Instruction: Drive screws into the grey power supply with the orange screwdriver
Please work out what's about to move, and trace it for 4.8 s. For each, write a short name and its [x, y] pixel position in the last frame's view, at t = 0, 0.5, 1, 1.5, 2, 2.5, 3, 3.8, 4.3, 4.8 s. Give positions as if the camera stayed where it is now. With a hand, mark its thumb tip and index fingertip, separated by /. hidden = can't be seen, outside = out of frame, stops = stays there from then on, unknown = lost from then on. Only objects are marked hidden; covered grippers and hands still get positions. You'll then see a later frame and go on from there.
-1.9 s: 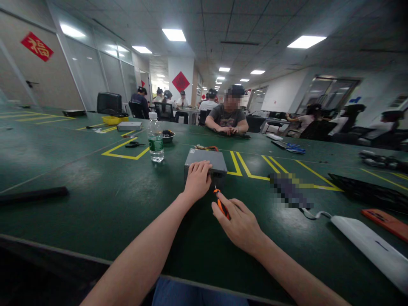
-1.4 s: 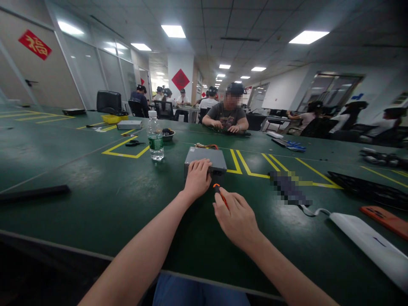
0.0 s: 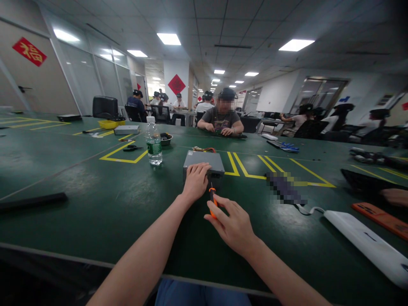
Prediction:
orange and black screwdriver: [213, 196] [215, 198] [217, 197] [215, 198] [216, 196] [216, 196] [222, 193] [216, 192] [220, 198] [219, 196]
right hand: [210, 216]/[208, 205] [214, 217]/[213, 203] [215, 210]/[215, 201] [210, 206]/[216, 204] [217, 197]/[219, 199] [220, 208]/[212, 197] [221, 195]/[222, 194] [221, 200]/[214, 195] [220, 194]/[217, 196] [221, 205]/[212, 196]

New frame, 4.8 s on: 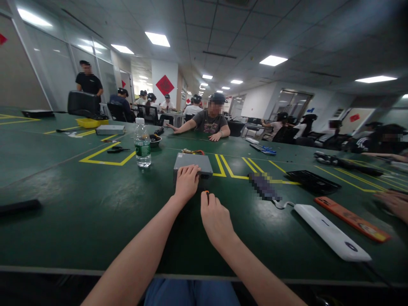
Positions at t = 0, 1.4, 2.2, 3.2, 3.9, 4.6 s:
orange and black screwdriver: [208, 196] [222, 194] [225, 197] [220, 194] stops
right hand: [209, 204]/[202, 196] [221, 199]/[221, 191] [226, 200]/[224, 194] [219, 202]/[214, 200] [220, 214]/[213, 208] [223, 210]/[215, 202]

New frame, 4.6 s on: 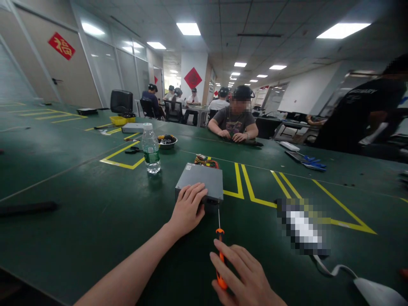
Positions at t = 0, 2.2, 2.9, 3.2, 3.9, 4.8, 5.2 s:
orange and black screwdriver: [221, 242] [230, 249] [225, 243] [219, 245] [231, 245] [227, 245] [223, 246]
left hand: [202, 204]/[208, 192] [225, 236]/[234, 231] [198, 208]/[206, 192] [198, 209]/[205, 193] [200, 208]/[207, 193] stops
right hand: [222, 278]/[213, 259] outside/[250, 291] [224, 258]/[224, 246] [220, 268]/[214, 256] [230, 262]/[226, 259] [224, 263]/[223, 258] [221, 262]/[217, 261]

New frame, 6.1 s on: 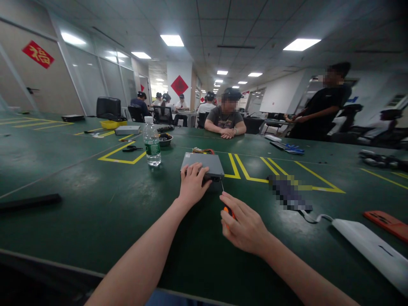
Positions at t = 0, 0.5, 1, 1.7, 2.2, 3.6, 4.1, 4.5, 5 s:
orange and black screwdriver: [225, 203] [221, 203] [218, 198] [215, 204] stops
right hand: [225, 220]/[221, 216] [224, 216]/[222, 213] [221, 213]/[217, 211] [217, 222]/[209, 220] [208, 231]/[210, 221] [211, 229]/[211, 217] [211, 227]/[214, 217] [216, 216]/[212, 212] [223, 213]/[213, 208]

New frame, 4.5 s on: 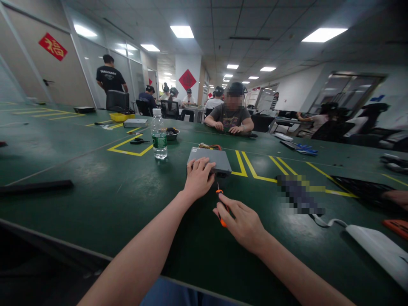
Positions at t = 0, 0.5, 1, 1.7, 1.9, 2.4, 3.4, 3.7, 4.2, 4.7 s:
orange and black screwdriver: [221, 199] [221, 200] [228, 199] [242, 202] [236, 202] [233, 202] [232, 199] [240, 195] [233, 196] [231, 199]
right hand: [222, 211]/[218, 207] [229, 209]/[219, 202] [226, 203]/[225, 202] [239, 205]/[236, 201] [235, 207]/[233, 203] [232, 216]/[228, 202] [228, 215]/[227, 208] [238, 206]/[235, 200] [233, 210]/[228, 202] [227, 217]/[226, 210]

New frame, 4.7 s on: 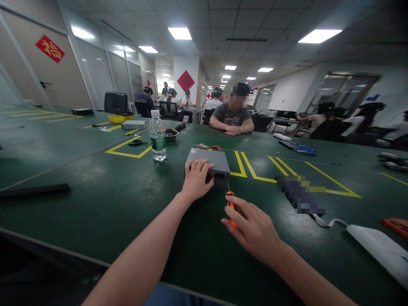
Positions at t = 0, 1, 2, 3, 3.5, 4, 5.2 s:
orange and black screwdriver: [231, 201] [237, 199] [224, 199] [236, 191] [227, 194] [224, 194] [220, 196]
right hand: [227, 219]/[226, 212] [236, 208]/[234, 203] [226, 213]/[222, 208] [238, 200]/[240, 189] [230, 208]/[223, 207] [226, 210]/[224, 202] [221, 219]/[217, 211]

